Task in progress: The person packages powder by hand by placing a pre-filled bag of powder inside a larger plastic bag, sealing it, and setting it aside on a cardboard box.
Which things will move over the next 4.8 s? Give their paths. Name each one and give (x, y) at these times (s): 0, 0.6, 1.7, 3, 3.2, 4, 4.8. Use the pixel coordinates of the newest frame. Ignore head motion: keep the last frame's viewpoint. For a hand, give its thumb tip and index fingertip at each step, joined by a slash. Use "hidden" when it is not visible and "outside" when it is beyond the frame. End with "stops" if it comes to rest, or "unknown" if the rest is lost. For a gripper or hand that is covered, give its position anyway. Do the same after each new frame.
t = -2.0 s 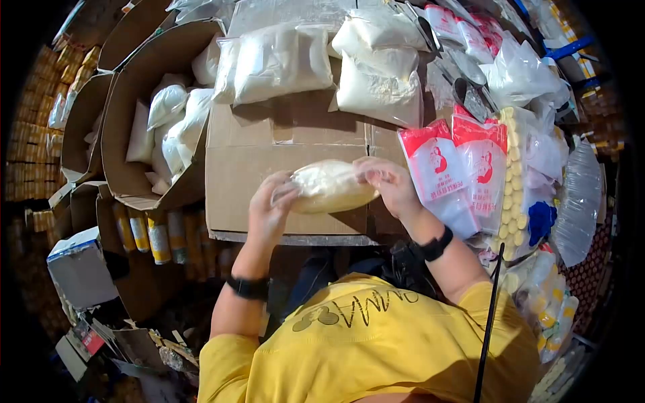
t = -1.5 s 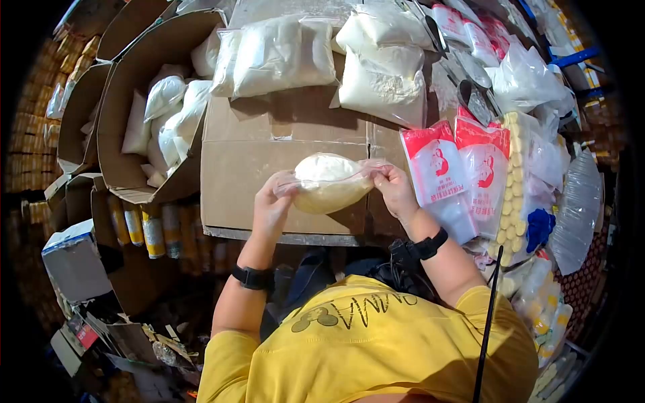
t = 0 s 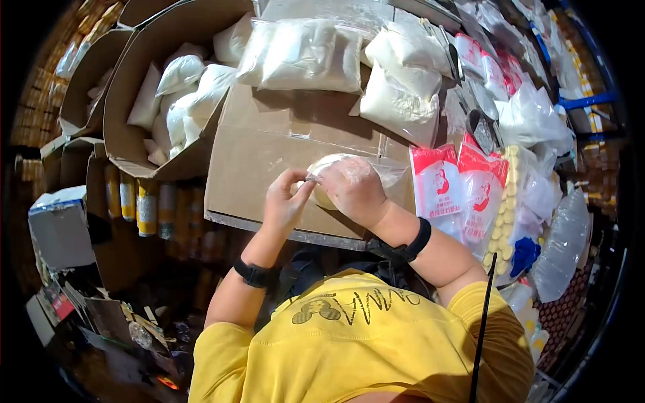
clear zip bag packed with powder: (333, 181) (335, 192) (347, 184) (308, 188) (309, 187) (323, 176) (330, 168)
left hand: (311, 183)/(308, 179) (317, 178)/(310, 178) (319, 178)/(326, 172) (265, 170)/(265, 168) (265, 170)/(266, 168) (269, 169)/(268, 170) (246, 197)/(245, 187)
right hand: (325, 183)/(325, 176) (324, 167)/(326, 168) (381, 183)/(371, 174) (275, 170)/(281, 164) (277, 169)/(282, 164) (379, 145)/(380, 146) (370, 163)/(366, 146)

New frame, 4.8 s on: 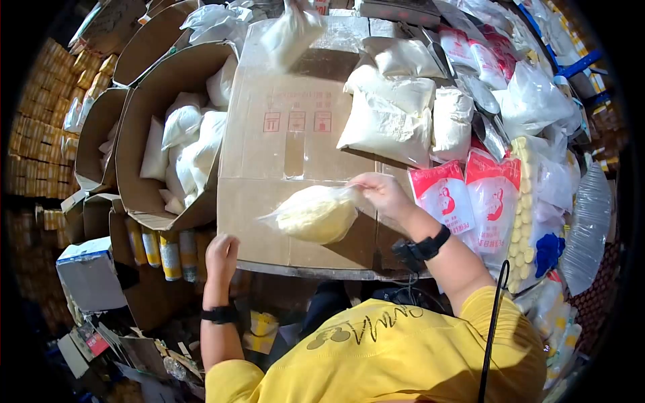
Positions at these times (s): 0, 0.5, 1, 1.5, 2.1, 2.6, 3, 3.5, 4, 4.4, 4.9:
clear zip bag packed with powder: (316, 214) (282, 110) (314, 70) (314, 70) (314, 70) (314, 70) (314, 70) hidden hidden hidden hidden
clear plastic zip bag: hidden hidden hidden (456, 262) (466, 257) (539, 241) (406, 220) (361, 219) (337, 178) (340, 200) (332, 154)
left hand: (247, 247)/(244, 238) (283, 144)/(279, 135) (355, 199)/(361, 182) (414, 244)/(438, 231) (418, 250)/(444, 236) (459, 255)/(462, 246) (390, 224)/(387, 226) (356, 224)/(358, 226) (348, 212)/(347, 211) (362, 225)/(361, 221) (350, 226)/(344, 214)
right hand: (355, 202)/(349, 185) (313, 130)/(313, 108) (481, 225)/(482, 223) (470, 274)/(477, 273) (487, 263)/(485, 262) (533, 268)/(539, 268) (409, 260)/(411, 248) (367, 246)/(367, 216) (373, 234)/(373, 220) (365, 219)/(356, 213) (392, 196)/(392, 197)

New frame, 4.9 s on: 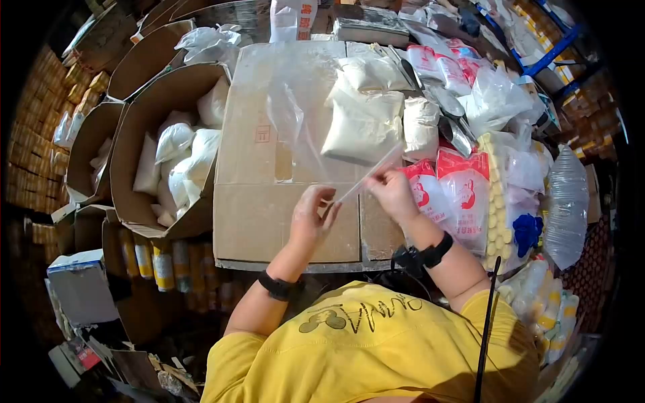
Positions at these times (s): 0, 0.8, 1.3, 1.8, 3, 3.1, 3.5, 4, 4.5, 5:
clear plastic zip bag: (321, 146) (333, 204) (332, 206) (334, 205) (324, 205) (326, 206) (324, 204) (328, 198) (333, 191) (315, 211)
left hand: (338, 203)/(332, 193) (336, 207)/(339, 208) (332, 207)/(336, 207) (337, 208)/(337, 208) (336, 213)/(338, 215) (336, 214)/(338, 214) (337, 213)/(338, 213) (346, 208)/(342, 216) (306, 196)/(308, 191) (293, 220)/(295, 215)
right hand: (370, 177)/(369, 179) (344, 211)/(340, 201) (343, 207)/(336, 201) (344, 209)/(338, 202) (344, 213)/(333, 206) (343, 213)/(333, 208) (342, 218)/(336, 212) (350, 211)/(354, 212) (395, 168)/(396, 167) (408, 139)/(409, 138)

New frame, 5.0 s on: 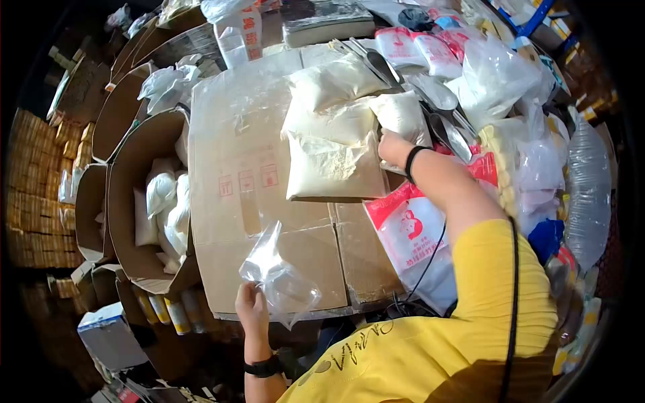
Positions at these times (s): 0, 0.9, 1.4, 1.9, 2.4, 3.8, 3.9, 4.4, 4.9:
clear plastic zip bag: (279, 277) (250, 247) (229, 249) (220, 256) (249, 229) (287, 216) (294, 218) (282, 213) (291, 223)
small bag of cream powder: (402, 121) (298, 294) (273, 296) (285, 284) (311, 276) (324, 269) (322, 268) (310, 258) (312, 271)
left hand: (256, 291)/(258, 286) (240, 255)/(237, 256) (249, 265)/(247, 266) (254, 264)/(254, 263) (281, 251)/(279, 250) (301, 257)/(298, 253) (293, 259)/(289, 258) (277, 260)/(280, 260) (289, 276)/(289, 276)
right hand: (389, 155)/(390, 153) (327, 275)/(321, 268) (270, 281)/(269, 273) (282, 260)/(279, 259) (313, 244)/(308, 241) (333, 234)/(328, 224) (337, 235)/(335, 227) (334, 234)/(328, 235) (343, 251)/(344, 250)

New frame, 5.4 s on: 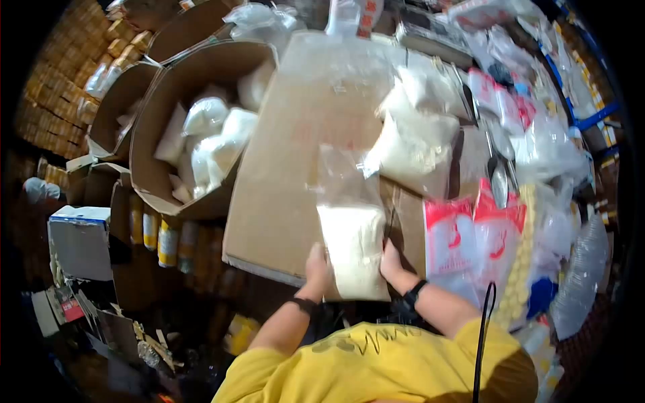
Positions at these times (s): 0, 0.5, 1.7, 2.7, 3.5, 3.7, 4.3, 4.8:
clear plastic zip bag: (349, 201) (342, 252) (351, 255) (358, 244) (353, 229) (355, 232) (355, 243) (354, 244)
small bag of cream powder: (354, 251) (357, 272) (350, 258) (355, 250) (352, 235) (353, 237) (355, 246) (353, 248)
left hand: (326, 251)/(325, 250) (328, 251)/(340, 249) (306, 244)/(309, 253) (316, 240)/(317, 241) (322, 226)/(329, 210) (319, 221)/(322, 216) (312, 240)/(311, 237) (309, 235)/(320, 233)
right hand: (378, 241)/(376, 238) (377, 244)/(365, 248) (395, 256)/(391, 273) (396, 239)/(392, 235) (385, 237)/(383, 222) (398, 234)/(390, 228) (401, 230)/(393, 227) (403, 225)/(391, 230)

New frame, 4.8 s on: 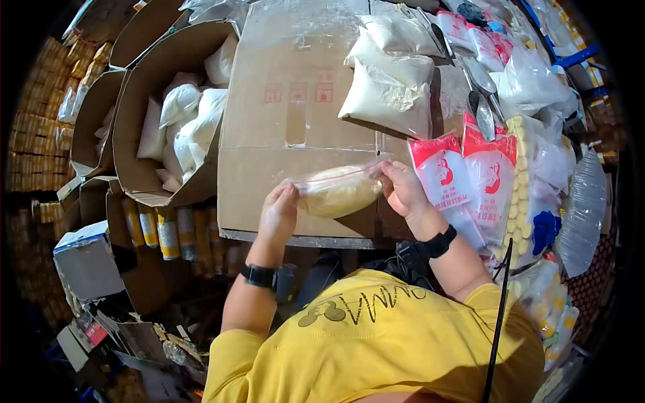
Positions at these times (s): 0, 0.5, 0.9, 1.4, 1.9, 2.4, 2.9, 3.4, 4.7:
clear plastic zip bag: (339, 188) (339, 189) (331, 201) (333, 203) (334, 207) (334, 208) (333, 198) (347, 191) (338, 194)
small bag of cream powder: (339, 192) (340, 193) (330, 204) (334, 206) (335, 210) (333, 211) (333, 201) (346, 194) (339, 196)
left hand: (292, 187)/(302, 183) (300, 199)/(302, 194) (294, 203)/(295, 199) (295, 201)/(299, 200) (296, 199)/(297, 199) (297, 198)/(297, 198) (294, 199)/(292, 199) (309, 192)/(303, 183) (293, 215)/(292, 213)
right hand: (385, 162)/(375, 169) (369, 169)/(372, 154) (322, 200)/(321, 190) (320, 196)/(322, 189) (312, 198)/(312, 189) (306, 200)/(309, 194) (335, 186)/(337, 182) (389, 173)/(394, 174) (361, 192)/(358, 186)

